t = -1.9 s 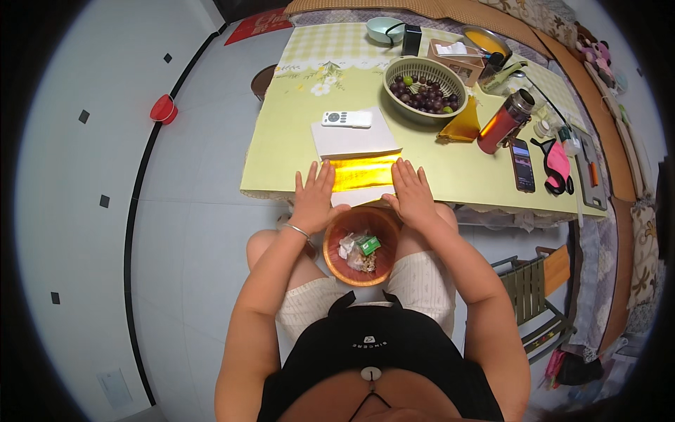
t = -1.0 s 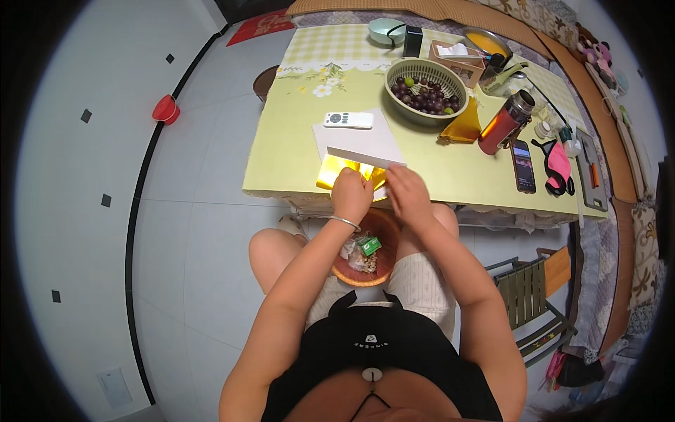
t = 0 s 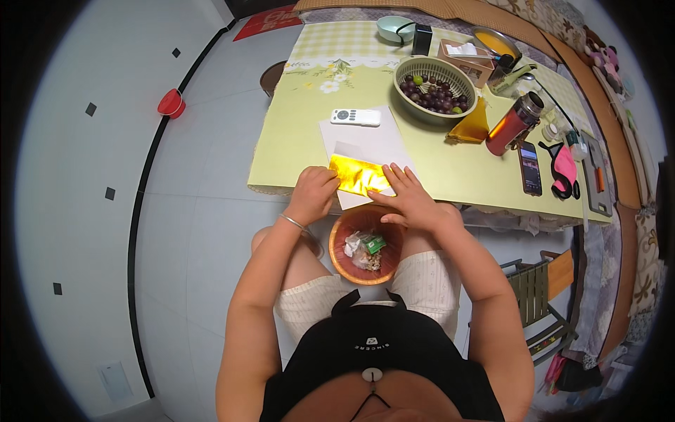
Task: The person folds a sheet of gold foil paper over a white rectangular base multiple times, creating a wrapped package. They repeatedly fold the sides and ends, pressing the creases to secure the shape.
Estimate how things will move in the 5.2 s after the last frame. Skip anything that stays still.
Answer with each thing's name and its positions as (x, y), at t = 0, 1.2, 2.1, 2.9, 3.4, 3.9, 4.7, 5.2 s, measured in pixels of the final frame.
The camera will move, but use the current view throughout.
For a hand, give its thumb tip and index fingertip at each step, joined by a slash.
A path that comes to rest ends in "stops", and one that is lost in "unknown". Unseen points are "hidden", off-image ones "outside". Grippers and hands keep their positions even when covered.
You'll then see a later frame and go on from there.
left hand: (328, 191)/(338, 180) (349, 184)/(348, 175) (346, 177)/(335, 162) (343, 175)/(337, 160) (348, 204)/(348, 182) (355, 170)/(342, 158) (362, 193)/(363, 164) (383, 225)/(373, 176)
right hand: (382, 221)/(369, 194) (364, 190)/(372, 185) (370, 186)/(368, 175) (369, 187)/(358, 169) (368, 188)/(359, 169) (387, 161)/(380, 154) (383, 171)/(372, 154) (381, 178)/(373, 151)

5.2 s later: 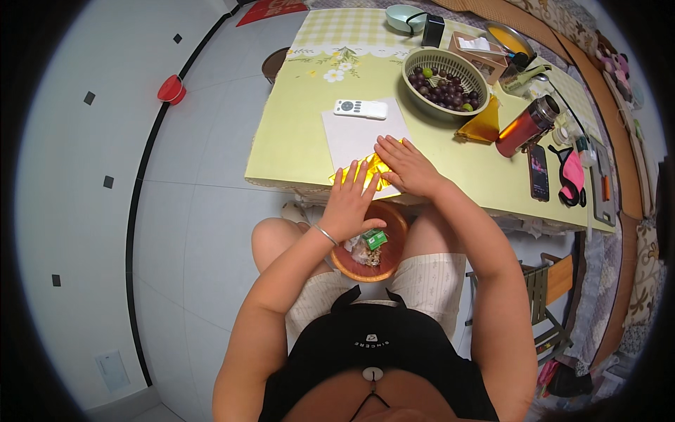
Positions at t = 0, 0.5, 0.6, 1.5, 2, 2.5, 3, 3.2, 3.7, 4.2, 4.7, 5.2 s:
gold foil sheet: (374, 170) (373, 170) (375, 171) (371, 171) (370, 189) (368, 190) (370, 190) (369, 191) (367, 129) (363, 125) (365, 134) (362, 137)
left hand: (385, 223)/(376, 172) (380, 228)/(377, 179) (383, 217)/(367, 168) (356, 199)/(343, 171) (334, 190)/(340, 178) (334, 194)/(339, 180) (335, 185)/(337, 180) (334, 186)/(337, 181) (324, 141)/(325, 137) (319, 131)/(322, 131) (330, 142)/(331, 136) (326, 142)/(327, 139)
right hand: (385, 174)/(378, 145) (382, 184)/(378, 145) (381, 184)/(375, 147) (389, 174)/(388, 143) (404, 196)/(401, 173) (404, 188)/(402, 177) (407, 186)/(405, 178) (407, 191)/(406, 182) (411, 139)/(412, 135) (407, 136)/(403, 132) (400, 148)/(398, 142) (396, 154)/(397, 154)

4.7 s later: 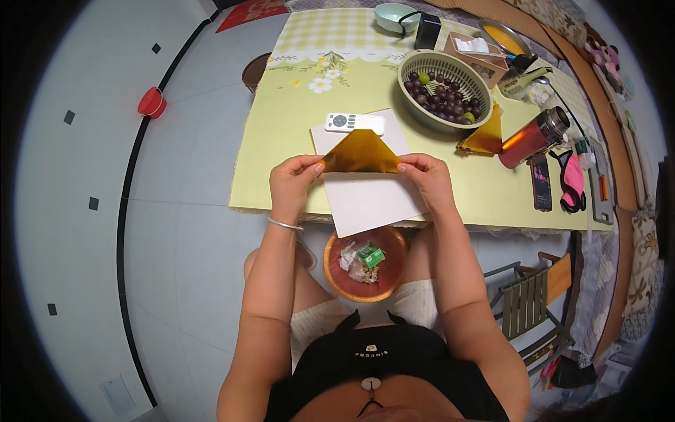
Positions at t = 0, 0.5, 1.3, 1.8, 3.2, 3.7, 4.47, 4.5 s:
gold foil sheet: (361, 154) (357, 158) (495, 125) (485, 132) stops
gold foil sheet: (368, 184) (368, 184) (368, 184) (368, 184) (382, 196) (368, 178) stops
left hand: (320, 164)/(321, 157) (316, 164)/(317, 161) (335, 170)/(330, 158) (337, 176)/(336, 166) (355, 196)/(352, 197) (332, 186)/(317, 161) (334, 181)/(333, 172) (333, 181)/(333, 171)
right hand: (398, 166)/(396, 159) (395, 173)/(395, 173) (478, 148)/(476, 148) (477, 144)/(471, 145) (411, 196)/(401, 167) (400, 162)/(409, 158) stops

